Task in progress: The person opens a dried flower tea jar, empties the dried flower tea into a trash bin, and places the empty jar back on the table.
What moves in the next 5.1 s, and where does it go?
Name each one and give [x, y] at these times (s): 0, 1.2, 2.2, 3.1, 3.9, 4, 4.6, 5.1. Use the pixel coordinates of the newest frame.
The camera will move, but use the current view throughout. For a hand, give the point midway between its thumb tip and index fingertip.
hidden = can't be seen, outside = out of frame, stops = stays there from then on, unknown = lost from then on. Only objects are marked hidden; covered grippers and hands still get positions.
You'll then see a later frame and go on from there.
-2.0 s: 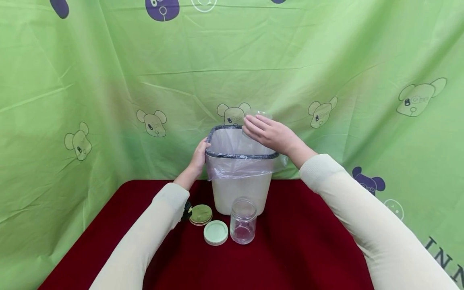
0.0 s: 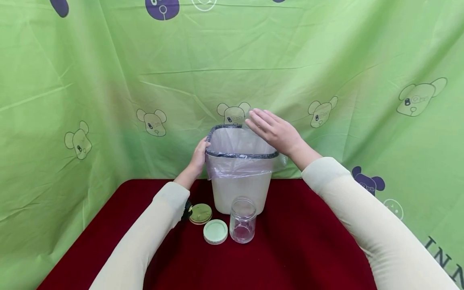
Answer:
short clear jar: [260, 123] [278, 120] [298, 136] [295, 158] [291, 178] [289, 180] [283, 199] [279, 214]
right hand: [262, 121] [284, 122] [303, 137] [301, 159] [297, 178] [295, 182] [289, 201] [286, 216]

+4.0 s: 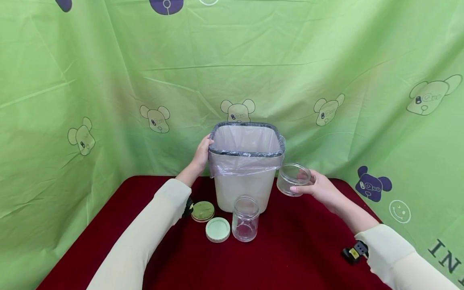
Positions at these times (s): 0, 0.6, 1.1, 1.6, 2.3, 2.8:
short clear jar: [294, 180] [287, 199] [282, 214] [279, 223] [277, 228] [276, 228]
right hand: [300, 181] [293, 201] [290, 216] [287, 226] [283, 233] [283, 233]

